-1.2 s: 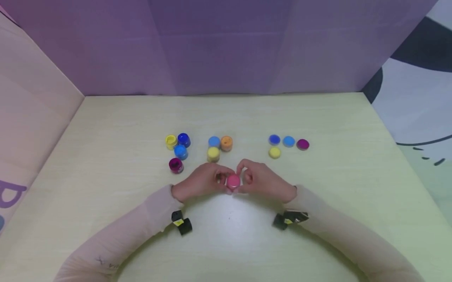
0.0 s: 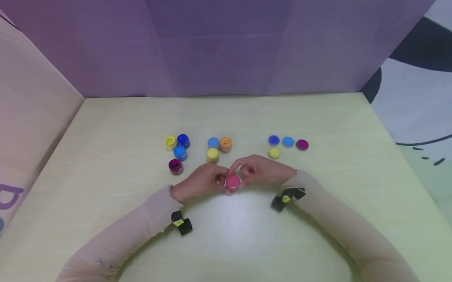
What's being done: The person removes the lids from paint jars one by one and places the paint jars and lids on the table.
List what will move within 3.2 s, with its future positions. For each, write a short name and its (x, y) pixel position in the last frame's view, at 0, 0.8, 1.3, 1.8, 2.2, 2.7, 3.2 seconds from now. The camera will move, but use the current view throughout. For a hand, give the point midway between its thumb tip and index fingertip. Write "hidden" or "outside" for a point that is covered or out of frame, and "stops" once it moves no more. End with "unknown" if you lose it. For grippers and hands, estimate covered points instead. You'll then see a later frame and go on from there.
red paint jar: (232, 186) (232, 185) (232, 185) (232, 186) (232, 185) (227, 183) (215, 175)
red jar lid: (233, 182) (233, 181) (233, 181) (233, 180) (236, 177) (248, 173) (268, 163)
left hand: (233, 188) (234, 186) (234, 187) (234, 187) (236, 185) (230, 184) (217, 175)
right hand: (235, 181) (235, 183) (235, 183) (234, 182) (237, 179) (248, 175) (269, 166)

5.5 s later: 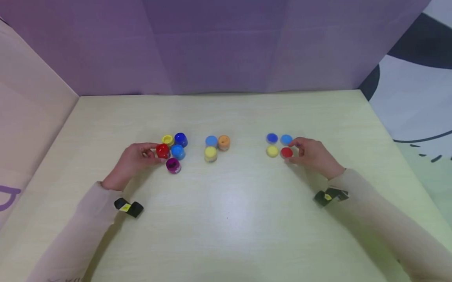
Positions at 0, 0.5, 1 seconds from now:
right hand: (289, 154) (283, 152) (253, 149)

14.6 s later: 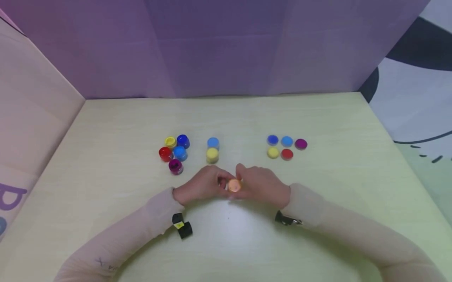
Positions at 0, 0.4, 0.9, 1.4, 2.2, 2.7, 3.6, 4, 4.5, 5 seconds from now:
orange paint jar: (233, 189) (233, 188) (233, 188) (220, 187) (196, 184) (172, 182) (158, 168) stops
orange jar lid: (234, 185) (234, 184) (245, 178) (266, 172) (300, 158) stops
left hand: (237, 190) (236, 191) (236, 190) (226, 190) (199, 187) (177, 184) (160, 169) (165, 169) stops
right hand: (236, 190) (234, 188) (246, 181) (268, 175) (300, 159) (303, 158) (276, 158) (240, 159) (218, 157) (215, 157)

